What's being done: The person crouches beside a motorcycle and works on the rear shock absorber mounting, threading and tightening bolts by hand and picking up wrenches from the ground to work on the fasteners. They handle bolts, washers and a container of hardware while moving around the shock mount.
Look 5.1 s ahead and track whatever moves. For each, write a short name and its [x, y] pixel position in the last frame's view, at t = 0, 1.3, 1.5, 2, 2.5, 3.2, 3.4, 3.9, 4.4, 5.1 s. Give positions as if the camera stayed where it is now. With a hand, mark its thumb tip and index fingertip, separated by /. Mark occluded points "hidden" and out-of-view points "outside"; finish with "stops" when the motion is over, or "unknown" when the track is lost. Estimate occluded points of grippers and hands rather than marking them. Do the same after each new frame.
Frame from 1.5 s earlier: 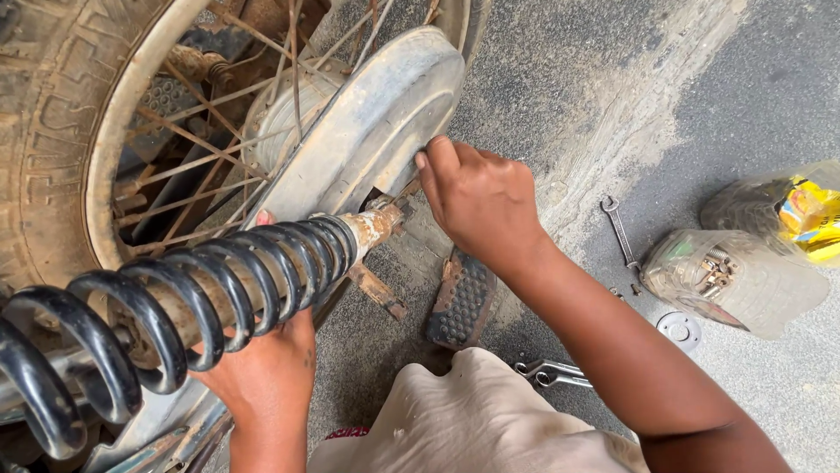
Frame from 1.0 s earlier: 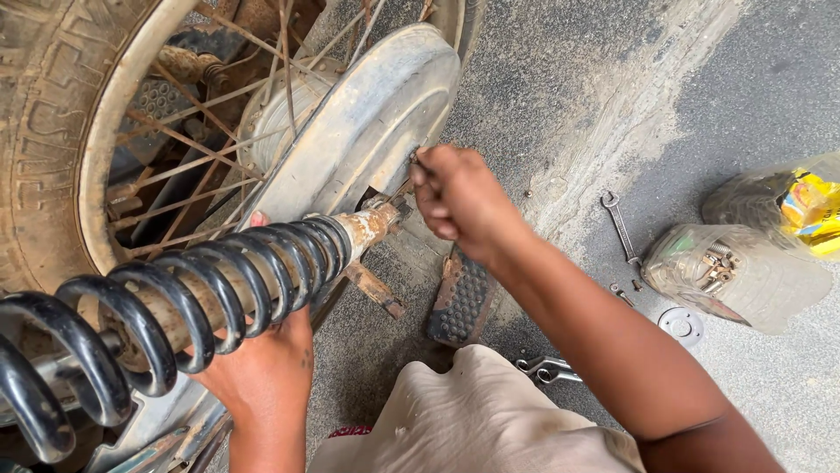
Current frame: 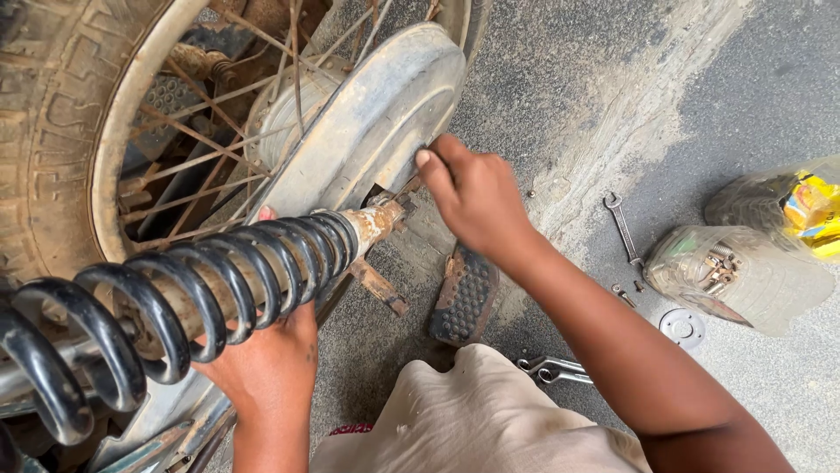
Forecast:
grey metal chain guard: [348, 147] [332, 156] [334, 152] [334, 152] [333, 153] [330, 152] [325, 149] [332, 147] stops
left hand: [302, 279]/[263, 229] [297, 285]/[273, 235] [300, 288]/[274, 249] [292, 284]/[266, 231] [299, 286]/[275, 235] [291, 281]/[266, 240] [288, 285]/[270, 235] [294, 292]/[272, 243] [297, 278]/[271, 229] [293, 276]/[270, 230]
right hand: [426, 154]/[435, 179] [424, 161]/[441, 181] [431, 152]/[436, 178] [420, 161]/[446, 171] [423, 155]/[444, 175] [439, 148]/[440, 175] [419, 165]/[436, 158] [422, 161]/[440, 179] [422, 167]/[437, 169] [421, 155]/[445, 163]

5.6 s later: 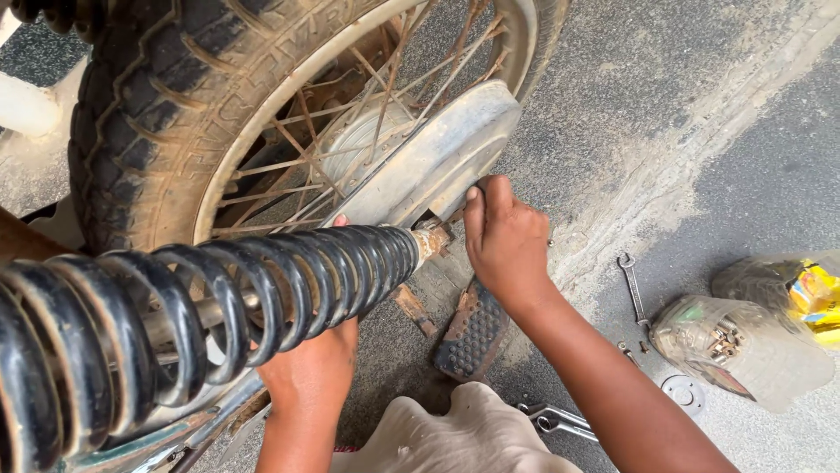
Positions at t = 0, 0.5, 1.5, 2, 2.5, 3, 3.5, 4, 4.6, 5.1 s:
short rusty bolt: [550, 243] [550, 243] [550, 243] [550, 243] [549, 254] [544, 265] hidden hidden hidden hidden
grey metal chain guard: [413, 168] [409, 170] [409, 197] [409, 197] [409, 197] [401, 204] [407, 204] [383, 204] stops
left hand: [344, 281]/[341, 232] [348, 284]/[338, 239] [351, 329]/[332, 305] [406, 373]/[397, 346] [376, 331]/[339, 308] [354, 320]/[338, 298] [360, 330]/[350, 310] [308, 356]/[327, 315] [317, 349]/[336, 314] [316, 348]/[334, 316]
right hand: [470, 191]/[481, 196] [465, 199]/[482, 205] [521, 245]/[520, 257] [502, 295]/[503, 305] [539, 266]/[548, 245] [526, 263]/[527, 260] [477, 213]/[480, 178] [463, 211]/[454, 185] [470, 213]/[461, 192] [465, 209]/[465, 186]

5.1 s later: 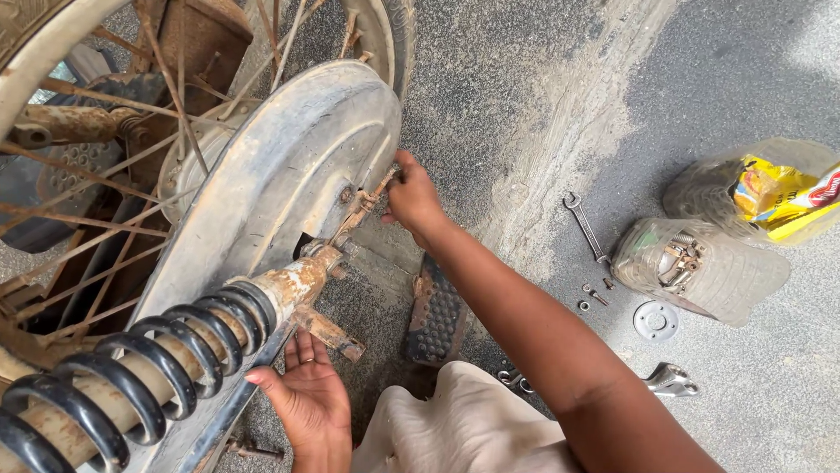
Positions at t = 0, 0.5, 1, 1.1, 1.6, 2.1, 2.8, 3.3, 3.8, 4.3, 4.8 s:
grey metal chain guard: [256, 217] [256, 215] [255, 217] [255, 217] [254, 216] [255, 214] [256, 213] [254, 213] [250, 215] [245, 212] [238, 214]
left hand: [251, 384]/[278, 336] [253, 385]/[283, 336] [253, 383]/[281, 331] [252, 383]/[283, 332] [251, 381]/[280, 328] [311, 371]/[297, 339] [376, 241]/[372, 223] [369, 240]/[366, 225] [357, 230]/[364, 225] [355, 225]/[375, 223] [348, 227]/[377, 230]
right hand: [388, 184]/[383, 159] [378, 225]/[379, 211] [373, 226]/[380, 218] [375, 224]/[378, 216] [375, 218]/[377, 213] [380, 215]/[379, 209] [377, 223]/[379, 210] [376, 221]/[378, 216] [372, 221]/[378, 215] stops

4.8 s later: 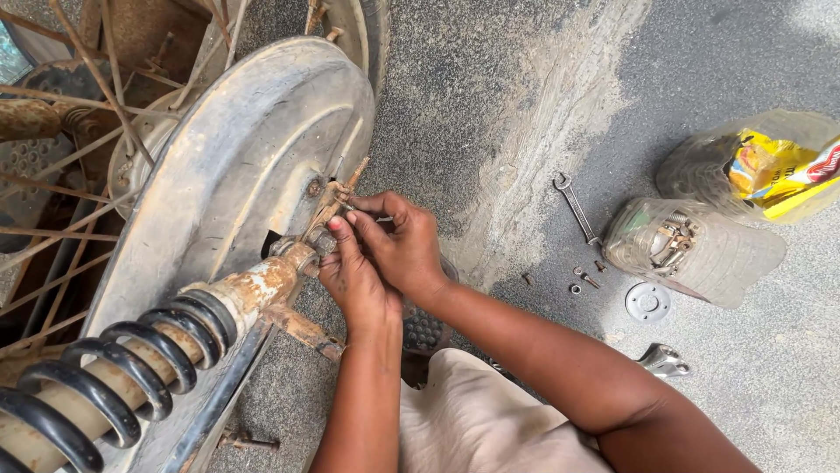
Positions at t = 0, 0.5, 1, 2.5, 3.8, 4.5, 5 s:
short rusty bolt: [348, 206] [342, 204] [364, 205] hidden [530, 290] stops
long steel bolt: [589, 280] [589, 280] [589, 280] hidden [361, 207] stops
left hand: [333, 222]/[365, 223] [331, 221]/[361, 217] [330, 221]/[351, 209] [315, 218]/[331, 206] [325, 220]/[347, 207] [324, 221]/[349, 205] [335, 220]/[364, 214]
right hand: [355, 215]/[359, 206] [346, 213]/[354, 208] [366, 215]/[366, 204] [567, 288]/[568, 271] [357, 216]/[354, 203] [356, 217]/[354, 209] [361, 213]/[361, 208]

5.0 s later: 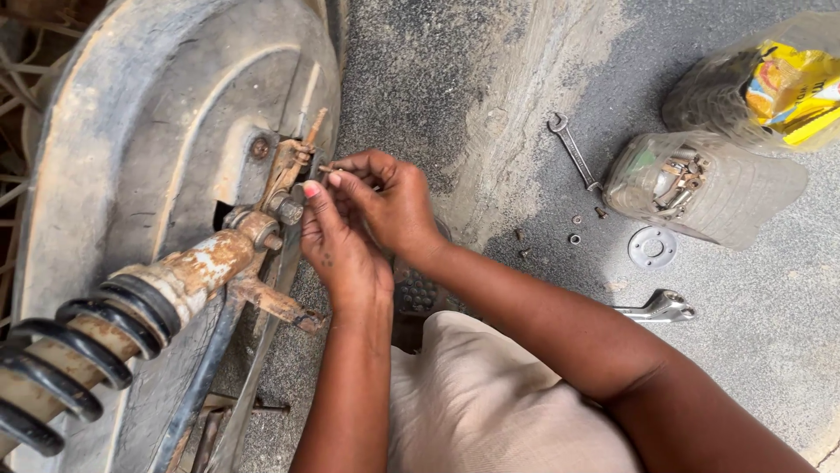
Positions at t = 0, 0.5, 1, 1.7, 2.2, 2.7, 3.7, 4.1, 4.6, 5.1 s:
long steel bolt: [328, 171] [323, 167] [316, 170] [316, 169] [315, 168] [307, 173] [302, 171] [307, 171] [295, 172] [313, 170]
grey metal chain guard: [164, 184] [176, 178] [180, 177] [181, 180] [181, 181] [182, 180] [190, 178] stops
left hand: [306, 186]/[339, 179] [318, 180]/[349, 171] [317, 180]/[353, 177] [314, 181]/[351, 168] [316, 180]/[347, 166] [320, 180]/[350, 175] [321, 179]/[355, 170] [323, 178]/[360, 172] [320, 180]/[357, 183] [320, 180]/[355, 170]
right hand: [336, 177]/[336, 172] [340, 168]/[343, 161] [340, 171]/[343, 165] [338, 165]/[347, 169] [347, 173]/[344, 159] [343, 173]/[343, 164] [345, 167]/[345, 162] [346, 162]/[351, 168] [339, 174]/[339, 160] [348, 152]/[354, 193]

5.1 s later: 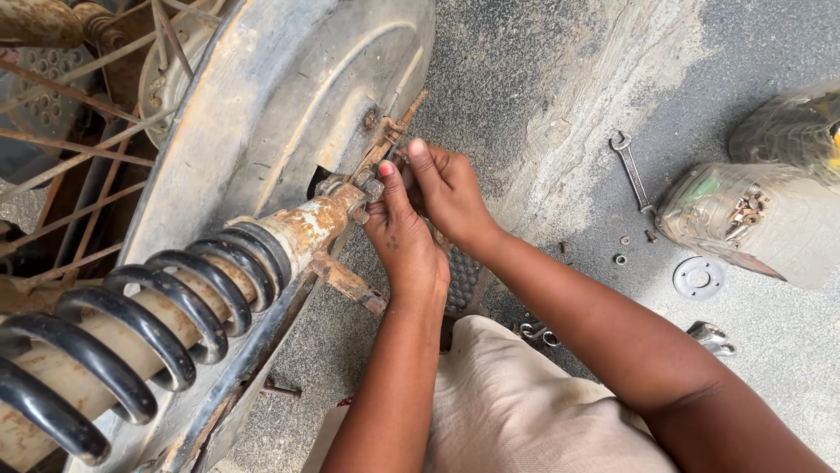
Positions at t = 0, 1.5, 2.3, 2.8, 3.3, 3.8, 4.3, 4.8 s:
left hand: [384, 168]/[415, 162] [383, 168]/[410, 164] [365, 173]/[396, 174] [369, 175]/[396, 173] [373, 178]/[405, 180] [375, 178]/[405, 169] [414, 267]/[409, 243] [343, 285]/[332, 252]
right hand: [412, 144]/[409, 185] [421, 142]/[416, 178] [392, 176]/[402, 159] [404, 163]/[408, 147] [399, 155]/[402, 177] [391, 167]/[410, 169] [391, 168]/[415, 178] [393, 162]/[410, 172]

